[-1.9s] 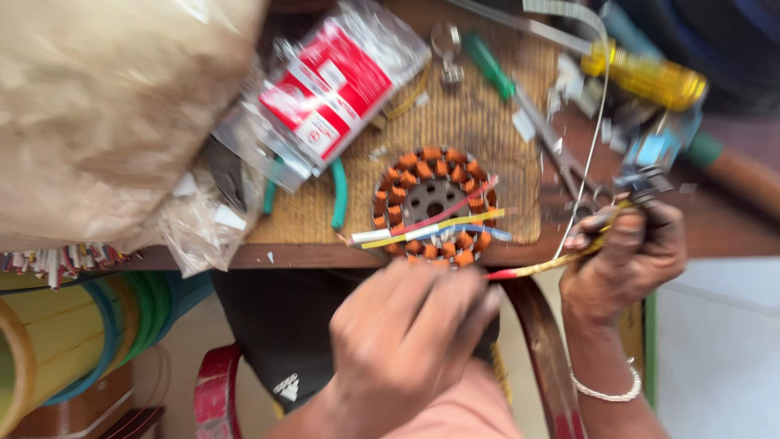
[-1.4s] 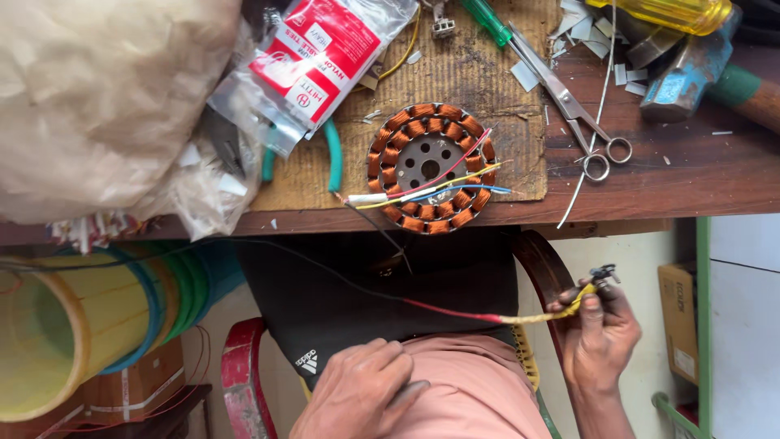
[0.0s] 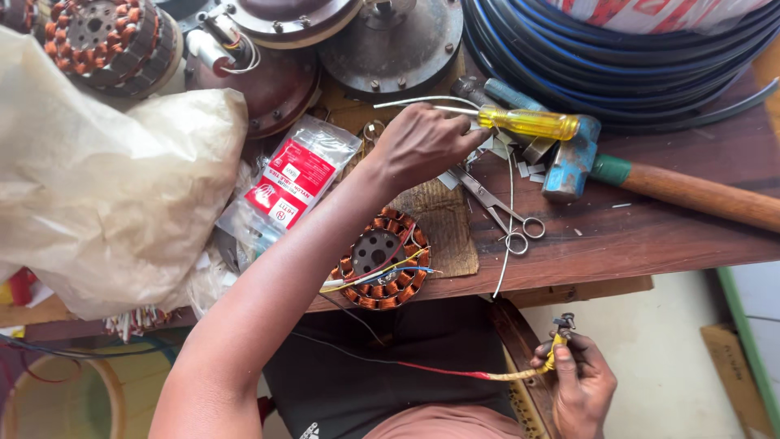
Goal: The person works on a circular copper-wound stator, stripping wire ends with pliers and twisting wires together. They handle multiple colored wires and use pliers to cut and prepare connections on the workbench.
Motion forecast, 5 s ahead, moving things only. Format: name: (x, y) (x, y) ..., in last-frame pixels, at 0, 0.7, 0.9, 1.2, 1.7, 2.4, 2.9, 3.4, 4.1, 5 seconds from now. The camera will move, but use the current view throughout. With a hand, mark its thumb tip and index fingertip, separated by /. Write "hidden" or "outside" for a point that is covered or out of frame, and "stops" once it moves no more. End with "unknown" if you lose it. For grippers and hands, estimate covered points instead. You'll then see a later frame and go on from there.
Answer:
yellow-handled welding probe with red lead: (557, 346) (556, 350) (559, 353) (579, 342) (481, 259) (248, 319) (309, 189) (379, 191) (381, 190) (380, 184)
small piece of sandpaper: hidden hidden (435, 187) (400, 181) (400, 181) (400, 181) (414, 170) (438, 179) (418, 178) (421, 189)
left hand: (466, 127)/(482, 122) (488, 132)/(481, 134) (433, 163)/(432, 167) (376, 173)/(372, 154) (313, 254)/(335, 238) (232, 314)/(243, 309) (311, 197)/(313, 186) (379, 191)/(376, 183) (381, 192)/(369, 183) (379, 185)/(369, 175)
right hand: (559, 346)/(555, 335) (563, 348)/(558, 343) (570, 349)/(562, 345) (589, 341)/(584, 330) (484, 261)/(486, 232) (410, 197)/(417, 205) (402, 188)/(378, 168) (418, 185)/(407, 177) (408, 186)/(387, 185) (414, 195)/(391, 191)

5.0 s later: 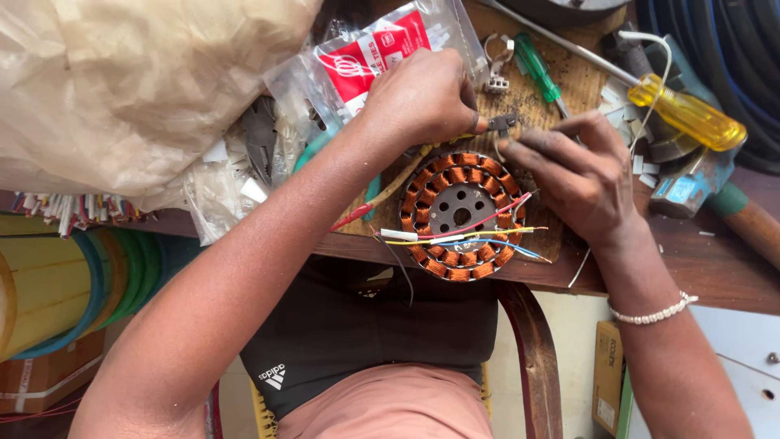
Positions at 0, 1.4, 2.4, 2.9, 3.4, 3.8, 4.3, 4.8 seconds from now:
yellow-handled welding probe with red lead: (478, 126) (472, 126) (469, 110) (473, 125) (483, 132) hidden hidden hidden
small piece of sandpaper: (501, 148) (504, 142) (522, 154) (547, 161) (523, 108) (540, 88) (521, 125) (512, 127)
small green screwdriver: (537, 69) (537, 69) (537, 69) (537, 69) (537, 69) (537, 69) (522, 81) (527, 88)
left hand: (480, 128)/(465, 108) (474, 130)/(463, 109) (471, 126)/(458, 97) (467, 133)/(464, 121) (467, 136)/(459, 127) (473, 124)/(473, 124) (478, 130)/(481, 132) (472, 129)/(475, 126)
right hand: (526, 160)/(507, 145) (514, 151)/(511, 143) (538, 166)/(551, 152) (558, 172)/(564, 153) (526, 98)/(537, 96) (542, 93)/(551, 98) (511, 116)/(527, 116) (526, 108)/(534, 113)

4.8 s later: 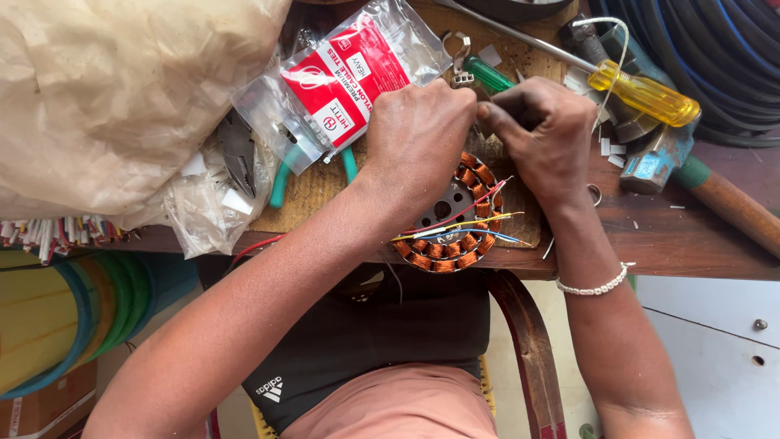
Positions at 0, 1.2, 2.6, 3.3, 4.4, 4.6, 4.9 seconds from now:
yellow-handled welding probe with red lead: hidden (471, 120) hidden hidden (444, 118) (449, 123) (451, 133)
small piece of sandpaper: (483, 116) (502, 90) (473, 97) (477, 105) (490, 97) (494, 105) (472, 130)
left hand: (442, 121)/(445, 118) (439, 126)/(439, 124) (435, 103)/(432, 104) (426, 112)/(428, 112) (421, 124)/(417, 124) (439, 130)/(432, 122) (437, 132)/(446, 126)
right hand: (491, 96)/(500, 100) (510, 89)/(517, 94) (482, 98)/(487, 93) (483, 108)/(492, 102) (496, 104)/(509, 100) (498, 109)/(516, 97) (498, 118)/(492, 116)

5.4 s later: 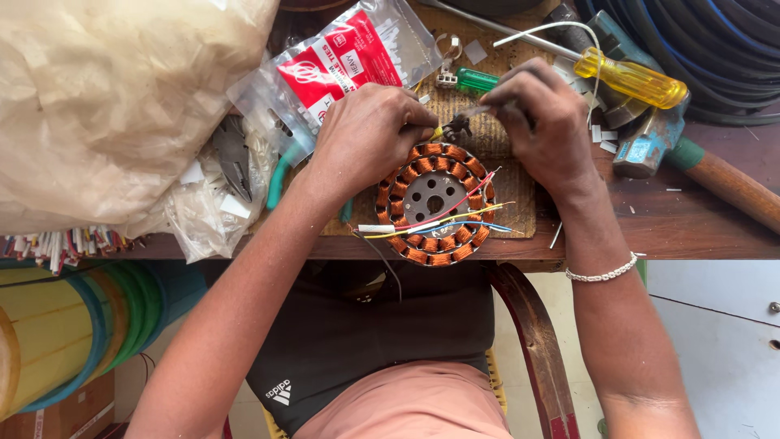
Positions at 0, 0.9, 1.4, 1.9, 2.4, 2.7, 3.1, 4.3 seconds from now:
yellow-handled welding probe with red lead: (438, 132) (449, 99) (445, 99) (374, 68) (568, 331) (644, 273) (651, 264) (545, 164)
small piece of sandpaper: (475, 111) (485, 85) (476, 92) (484, 52) stops
left hand: (422, 130)/(433, 124) (417, 120)/(423, 113) (410, 124)/(418, 110) (362, 56)/(356, 45) (551, 346)/(551, 323) (506, 197)/(498, 158) (501, 172)/(489, 167) (476, 177)/(472, 171)
right hand: (492, 99)/(493, 100) (507, 78)/(502, 67) (500, 90)/(493, 82) (643, 21)/outside (537, 346)/(526, 298) (646, 287)/(622, 276) (656, 273)/(635, 271) (541, 166)/(547, 149)

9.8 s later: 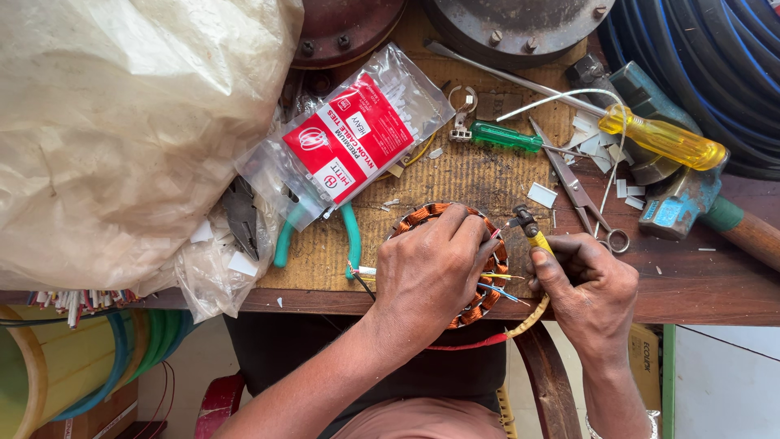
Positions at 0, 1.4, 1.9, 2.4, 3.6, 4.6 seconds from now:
yellow-handled welding probe with red lead: (539, 244) (604, 237) (610, 238) (566, 277) (556, 273) (555, 271)
left hand: (494, 245)/(474, 239) (507, 298)/(502, 276) (503, 288)/(516, 268) (515, 281)/(503, 276) (514, 275)/(492, 276) (514, 275)/(492, 276)
right hand: (535, 254)/(542, 244) (593, 241)/(603, 234) (605, 243)/(607, 238) (563, 283)/(569, 267) (554, 280)/(557, 264) (554, 277)/(556, 264)

